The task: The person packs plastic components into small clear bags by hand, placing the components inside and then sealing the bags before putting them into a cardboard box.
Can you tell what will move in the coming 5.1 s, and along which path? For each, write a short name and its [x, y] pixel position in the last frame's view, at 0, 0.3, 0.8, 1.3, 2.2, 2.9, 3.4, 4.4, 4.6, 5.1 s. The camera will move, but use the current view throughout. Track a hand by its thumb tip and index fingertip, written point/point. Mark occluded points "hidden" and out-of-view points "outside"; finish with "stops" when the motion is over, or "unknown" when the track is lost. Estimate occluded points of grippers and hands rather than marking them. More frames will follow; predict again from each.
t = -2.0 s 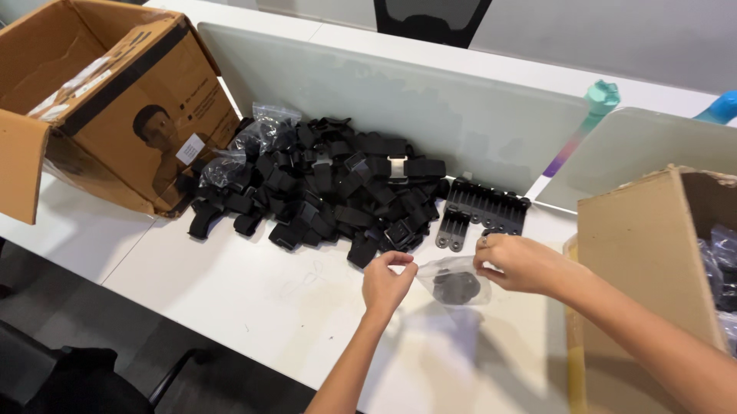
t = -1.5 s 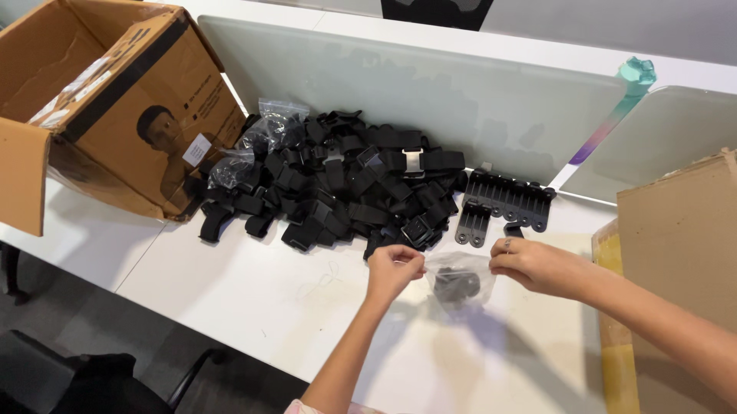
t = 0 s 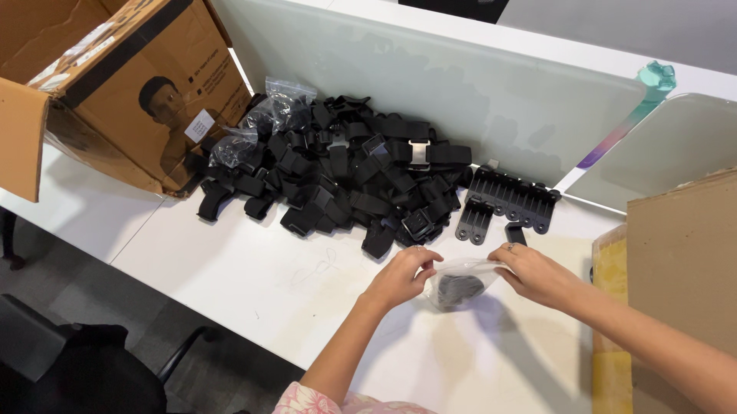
clear zip bag with black components: [459, 285] [459, 285] [458, 289] [463, 290] [468, 302] [469, 302] [471, 304] [451, 251] [411, 231] [344, 141]
left hand: [432, 272]/[438, 261] [439, 276]/[438, 271] [440, 277]/[437, 273] [450, 285]/[447, 280] [462, 290]/[461, 286] [460, 280]/[451, 278] [464, 278]/[445, 272] [443, 275]/[444, 266] [410, 257]/[407, 258] [339, 161]/[342, 167]
right hand: [498, 269]/[492, 260] [493, 269]/[496, 266] [487, 281]/[489, 273] [486, 284]/[482, 278] [472, 297]/[474, 289] [494, 283]/[482, 272] [475, 287]/[481, 273] [492, 238]/[487, 240] [497, 273]/[495, 256] [506, 298]/[502, 279]

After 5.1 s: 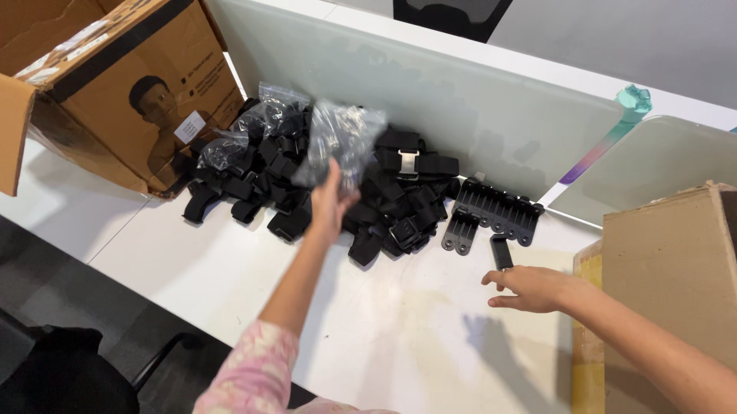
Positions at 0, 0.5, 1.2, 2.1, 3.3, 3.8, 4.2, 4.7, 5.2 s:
clear zip bag with black components: [339, 145] [322, 139] stops
left hand: [332, 164]/[335, 170] [373, 238]/[365, 245] [481, 231]/[474, 221] outside outside outside outside outside outside
right hand: [490, 302]/[487, 284] [493, 297]/[480, 263] [479, 307]/[476, 267] outside outside outside outside outside outside

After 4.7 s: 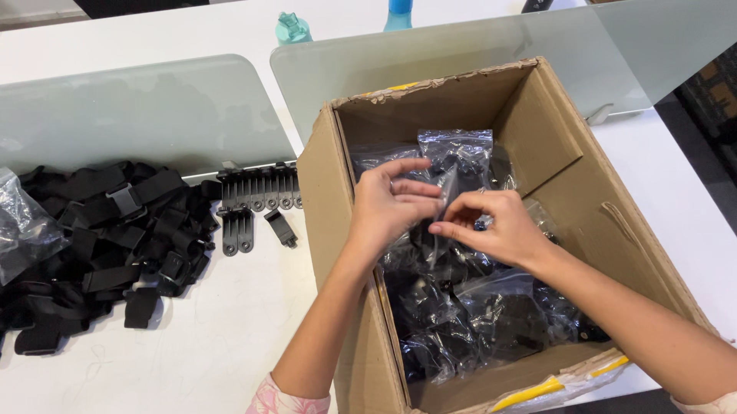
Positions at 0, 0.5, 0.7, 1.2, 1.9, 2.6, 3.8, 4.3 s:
clear zip bag with black components: [441, 223] [438, 222] [437, 221] [437, 234] [438, 225] [456, 213] stops
left hand: [435, 204]/[427, 163] [437, 198]/[431, 169] [439, 195]/[434, 170] [447, 200]/[442, 203] [438, 190]/[439, 191] [433, 195]/[424, 190] [391, 156]/[397, 143] [358, 174]/[361, 158]
right hand: [438, 230]/[447, 223] [447, 215]/[442, 220] [448, 214]/[443, 219] [449, 216]/[445, 215] [448, 207]/[444, 207] [482, 182]/[488, 180] [465, 210]/[455, 191] [463, 203]/[466, 185]

